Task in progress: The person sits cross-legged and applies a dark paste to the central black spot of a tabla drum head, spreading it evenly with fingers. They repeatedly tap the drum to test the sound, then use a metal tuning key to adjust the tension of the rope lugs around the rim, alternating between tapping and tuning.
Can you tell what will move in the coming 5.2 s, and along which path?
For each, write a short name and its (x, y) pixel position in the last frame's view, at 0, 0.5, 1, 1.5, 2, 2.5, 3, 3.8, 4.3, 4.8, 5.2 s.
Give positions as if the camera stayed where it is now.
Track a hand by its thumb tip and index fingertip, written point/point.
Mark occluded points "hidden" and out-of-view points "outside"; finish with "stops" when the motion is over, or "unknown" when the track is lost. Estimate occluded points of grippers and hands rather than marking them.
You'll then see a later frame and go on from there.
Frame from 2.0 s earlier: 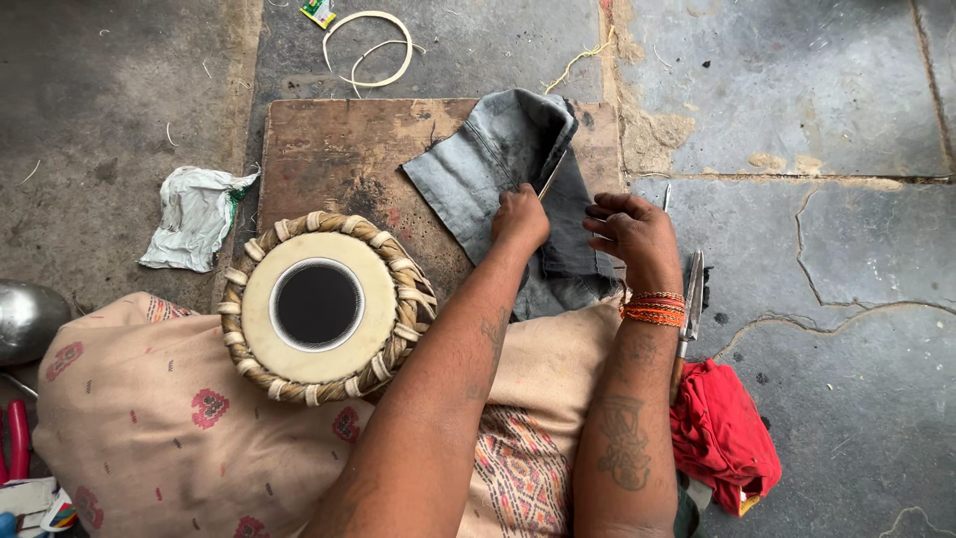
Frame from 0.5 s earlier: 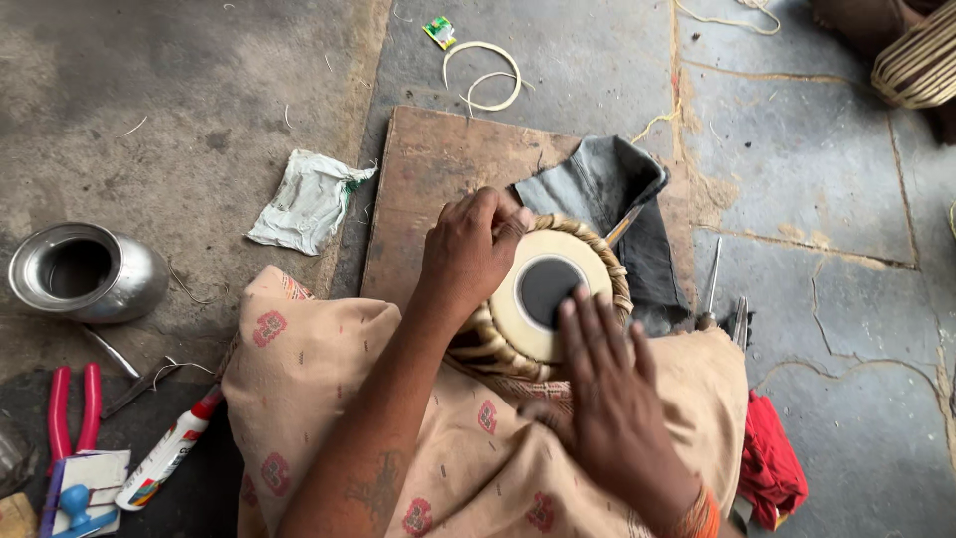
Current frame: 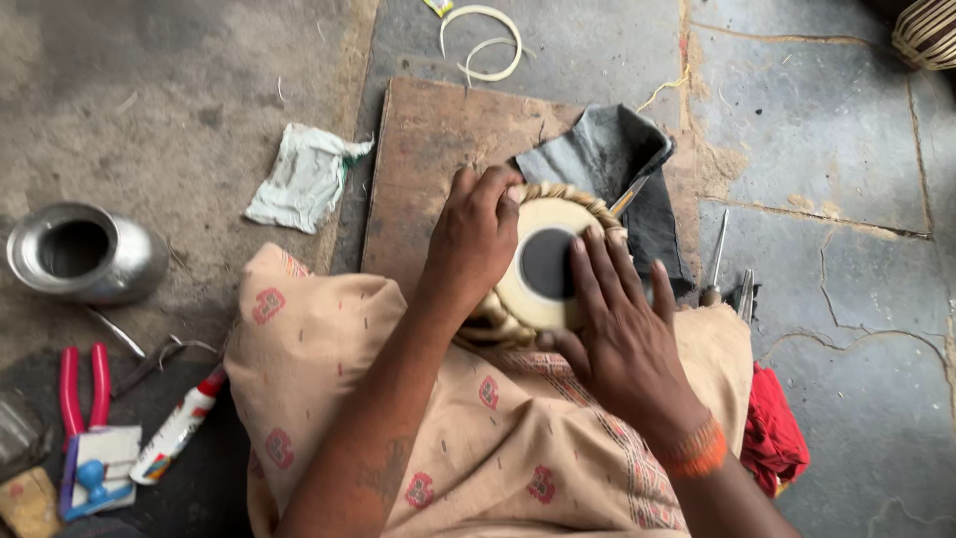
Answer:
small tabla drum with laced rim: (544, 266) (543, 272) (543, 274) (537, 280) (541, 275) (540, 277) (560, 249) (589, 293) (541, 278) (525, 259) (565, 280)
left hand: (511, 185)/(513, 163) (524, 194)/(527, 182) (544, 200)/(550, 183) (545, 201)/(548, 188) (519, 197)/(511, 190) (522, 205)/(492, 196) (552, 168)/(550, 155) (543, 204)/(550, 212) (509, 184)/(514, 200) (443, 181)/(443, 166) (525, 227)/(535, 209)
right hand: (524, 356)/(565, 260) (508, 384)/(538, 282) (500, 383)/(543, 273) (523, 370)/(564, 269) (510, 362)/(545, 262) (498, 388)/(531, 282) (602, 327)/(632, 249) (497, 342)/(451, 282) (524, 293)/(516, 262) (557, 166)/(584, 94) (460, 93)/(495, 33)

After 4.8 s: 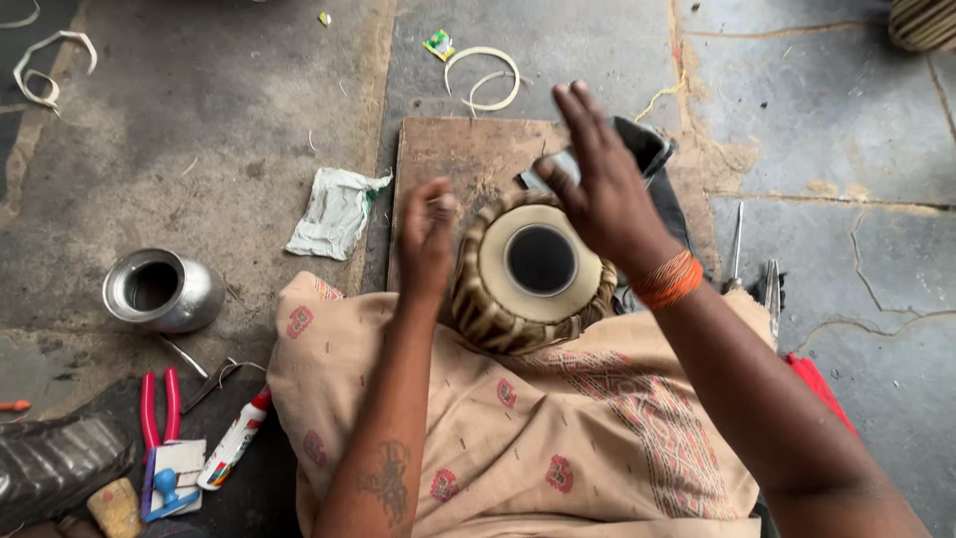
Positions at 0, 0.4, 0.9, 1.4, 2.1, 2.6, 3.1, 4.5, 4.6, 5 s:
small tabla drum with laced rim: (535, 269) (575, 285) (588, 302) (535, 274) (584, 294) (568, 298) (572, 289) (578, 297) (568, 295) (506, 290)
left hand: (451, 205)/(452, 192) (528, 237)/(538, 221) (554, 264)/(554, 254) (442, 257)/(434, 276) (520, 231)/(546, 232) (516, 246)/(540, 227) (531, 238)/(533, 231) (528, 242)/(536, 237) (519, 238)/(526, 231) (451, 241)/(442, 238)
right hand: (551, 178)/(569, 112) (461, 127)/(487, 71) (546, 126)/(556, 92) (470, 92)/(478, 61) (474, 59)/(484, 40) (506, 94)/(506, 88) (463, 86)/(459, 64) outside unknown

